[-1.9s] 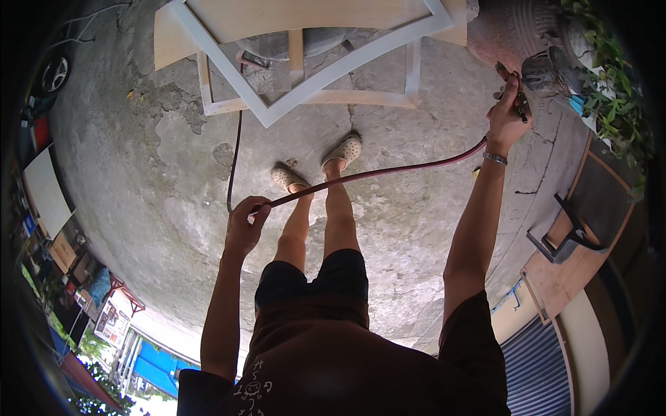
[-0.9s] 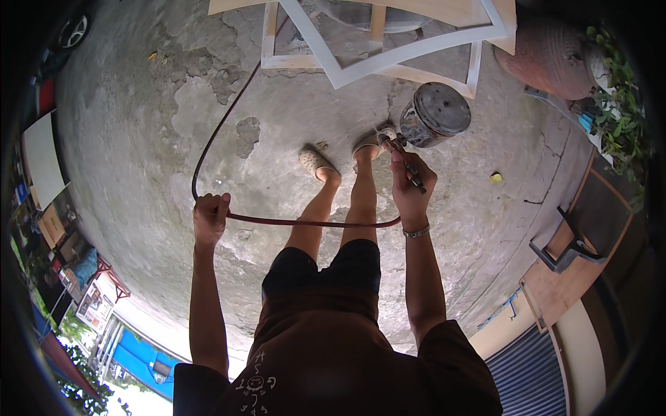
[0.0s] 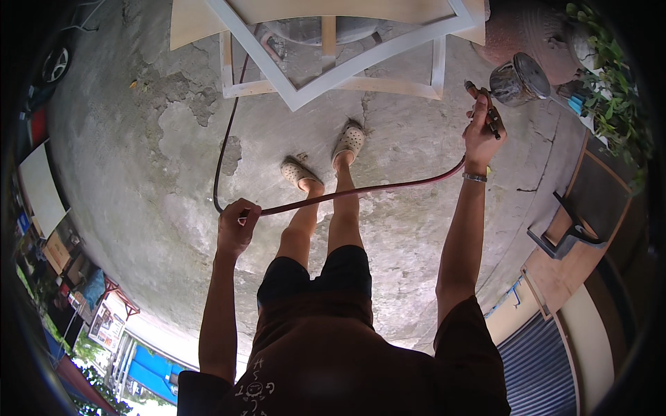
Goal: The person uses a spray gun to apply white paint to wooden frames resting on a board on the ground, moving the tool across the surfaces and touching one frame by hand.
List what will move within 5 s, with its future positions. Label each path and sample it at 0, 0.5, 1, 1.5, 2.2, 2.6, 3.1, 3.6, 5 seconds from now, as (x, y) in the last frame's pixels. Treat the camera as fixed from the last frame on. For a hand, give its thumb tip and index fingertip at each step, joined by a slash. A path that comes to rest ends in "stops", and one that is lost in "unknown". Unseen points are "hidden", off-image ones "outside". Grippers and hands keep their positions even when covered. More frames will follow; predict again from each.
spray gun with metal paint cup: (502, 96) (556, 79) (473, 113) (339, 163) (456, 78) (529, 64) (529, 86) (435, 130) (552, 83)
dark red air hose: (307, 201) (341, 168) (271, 207) (224, 238) (266, 207) (317, 175) (314, 175) (243, 216) (319, 177)
left hand: (258, 207)/(254, 213) (291, 183)/(288, 185) (225, 191)/(224, 205) (190, 208)/(187, 222) (221, 202)/(215, 210) (265, 183)/(259, 187) (261, 176)/(254, 181) (201, 197)/(196, 209) (272, 189)/(266, 189)
right hand: (482, 96)/(477, 91) (540, 69)/(533, 65) (450, 121)/(447, 115) (318, 187)/(321, 186) (435, 87)/(434, 83) (512, 58)/(505, 56) (516, 81)/(506, 79) (413, 139)/(409, 134) (538, 73)/(530, 67)

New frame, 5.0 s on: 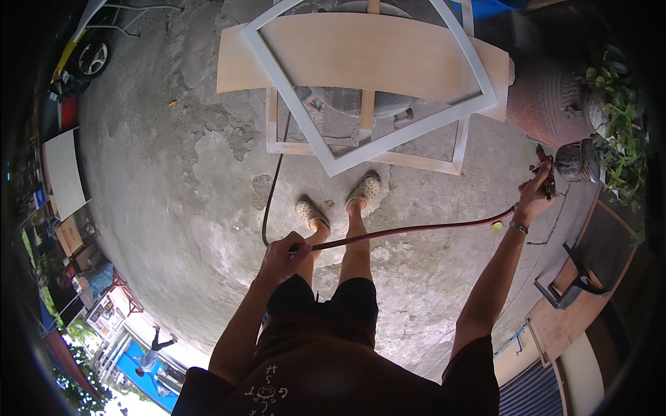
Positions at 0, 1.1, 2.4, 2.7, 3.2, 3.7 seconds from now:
spray gun with metal paint cup: (559, 168) (353, 9) (311, 28) (294, 34) outside outside
dark red air hose: (349, 240) (188, 164) (175, 158) (176, 166) (202, 146) (230, 129)
left hand: (308, 246)/(302, 244) (146, 148)/(147, 166) (135, 133)/(138, 152) (138, 137)/(138, 155) (160, 133)/(153, 151) (182, 124)/(172, 143)
right hand: (547, 160)/(542, 152) (330, 19)/(334, 26) (291, 42)/(295, 48) (275, 50)/(280, 54) (351, 2)/(352, 9) outside

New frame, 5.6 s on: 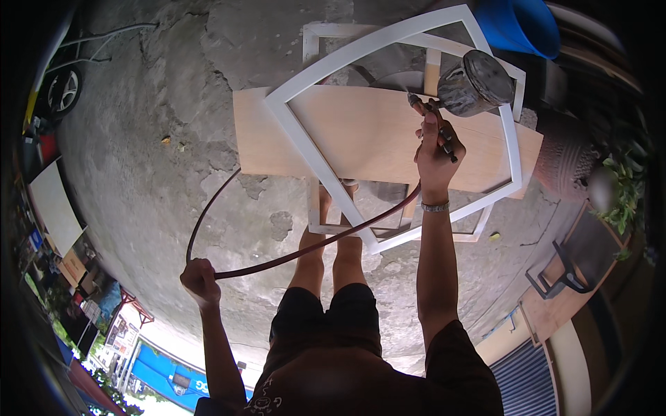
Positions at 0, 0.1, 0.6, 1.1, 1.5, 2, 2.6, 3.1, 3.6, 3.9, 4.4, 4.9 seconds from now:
spray gun with metal paint cup: (456, 102) (437, 106) (371, 134) (403, 123) (375, 140) (410, 119) (499, 87) (544, 87) (531, 81) (544, 90) (452, 106) (351, 140)
dark red air hose: (265, 266) (262, 269) (247, 282) (242, 279) (236, 285) (249, 280) (282, 256) (302, 236) (298, 242) (301, 239) (260, 272) (244, 287)
left hand: (202, 259)/(209, 275) (199, 262)/(206, 276) (188, 268)/(198, 282) (187, 272)/(196, 286) (182, 272)/(192, 286) (193, 270)/(201, 285) (220, 259)/(217, 277) (240, 249)/(237, 268) (235, 246)/(232, 265) (238, 249)/(237, 267) (199, 257)/(207, 273) (188, 265)/(196, 281)
right hand: (429, 115)/(421, 113) (410, 124)/(404, 122) (347, 159)/(347, 159) (373, 138)/(372, 132) (349, 161)/(347, 156) (383, 137)/(379, 132) (480, 86)/(469, 79) (525, 75)/(515, 66) (515, 76)/(502, 72) (526, 80)/(513, 74) (425, 121)/(417, 117) (331, 166)/(333, 169)

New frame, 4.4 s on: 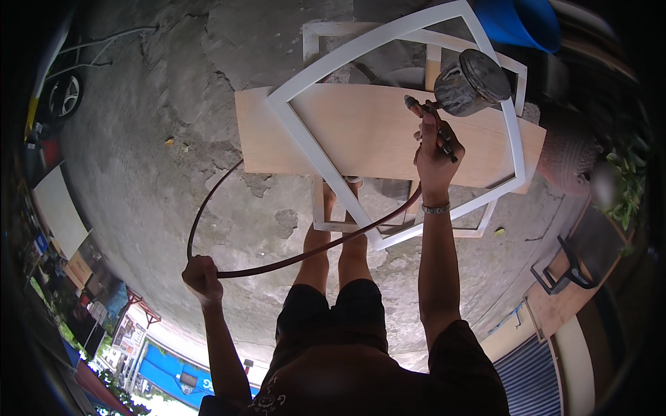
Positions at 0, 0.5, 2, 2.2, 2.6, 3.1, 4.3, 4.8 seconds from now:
spray gun with metal paint cup: (454, 102) (354, 137) (503, 98) (438, 116) (352, 167) (532, 344) (632, 298) hidden
dark red air hose: (265, 269) (250, 285) (286, 263) (269, 277) (259, 289) (308, 286) (473, 280) (485, 274)
left hand: (204, 256)/(213, 271) (194, 265)/(202, 280) (233, 262)/(234, 281) (219, 266)/(220, 284) (215, 275)/(216, 289) (254, 275)/(249, 277) (443, 281)/(434, 287) (459, 295)/(446, 293)
right hand: (427, 117)/(419, 113) (334, 163)/(337, 167) (483, 98)/(469, 90) (412, 130)/(406, 126) (334, 195)/(331, 189) (495, 353)/(501, 326) (623, 300)/(623, 282) (642, 275)/(643, 256)

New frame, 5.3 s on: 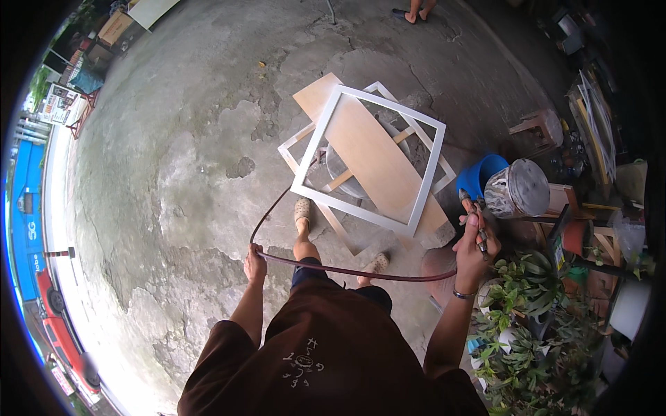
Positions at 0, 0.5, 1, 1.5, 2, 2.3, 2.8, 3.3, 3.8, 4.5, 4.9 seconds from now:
spray gun with metal paint cup: (497, 205) (428, 99) (506, 123) (544, 372) (528, 398) (524, 407) (530, 409) (553, 337) (539, 167) (484, 145) (486, 118)
dark red air hose: (302, 264) (256, 156) (344, 47) (510, 178) (452, 288) (433, 322) (367, 341) (362, 355) (418, 297) (425, 271) (427, 253)
left hand: (259, 247)/(258, 247) (215, 109)/(216, 113) outside (568, 180)/(578, 182) (496, 281)/(499, 277) (477, 308)/(482, 300) (378, 331)/(373, 324) (338, 354)/(332, 349) (390, 305)/(380, 311) (399, 268)/(390, 281) (409, 261)/(402, 272)
right hand: (473, 215)/(470, 209) (392, 103)/(395, 103) (469, 109)/(475, 119) (535, 352)/(535, 340) (519, 391)/(517, 379) (517, 403)/(515, 390) (520, 405)/(526, 392) (538, 339)/(538, 325) (527, 178)/(523, 172) (480, 157)/(477, 158) (478, 124)/(476, 125)

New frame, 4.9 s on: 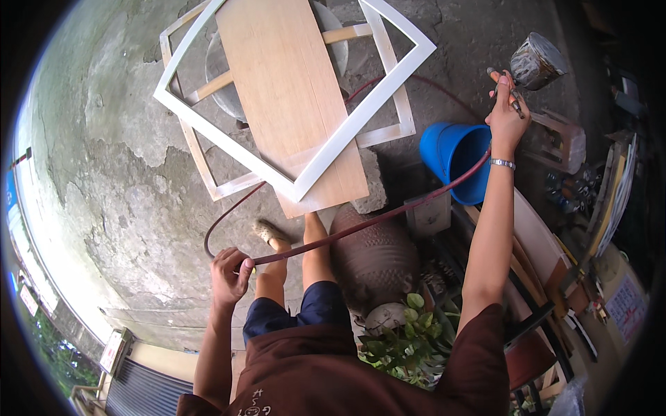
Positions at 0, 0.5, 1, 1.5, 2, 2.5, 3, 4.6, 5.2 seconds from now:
spray gun with metal paint cup: (522, 77) (483, 122) (430, 193) (367, 252) (400, 265) (404, 249) (412, 247) (417, 249) (423, 251)
dark red air hose: (297, 251) (269, 275) (247, 302) (238, 315) (261, 286) (274, 278) (279, 275) stops
left hand: (254, 258)/(247, 265) (226, 261)/(219, 276) (206, 278)/(201, 292) (202, 282)/(196, 296) (236, 265)/(229, 268) (310, 218)/(301, 188) (325, 220)/(319, 189) (323, 216)/(322, 187) unknown
right hand: (502, 77)/(496, 76) (461, 131)/(456, 127) (406, 209)/(405, 200) (349, 272)/(349, 264) (371, 274)/(371, 267) (381, 262)/(379, 248) (389, 261)/(387, 246) (396, 263)/(392, 248) (400, 266)/(402, 244)

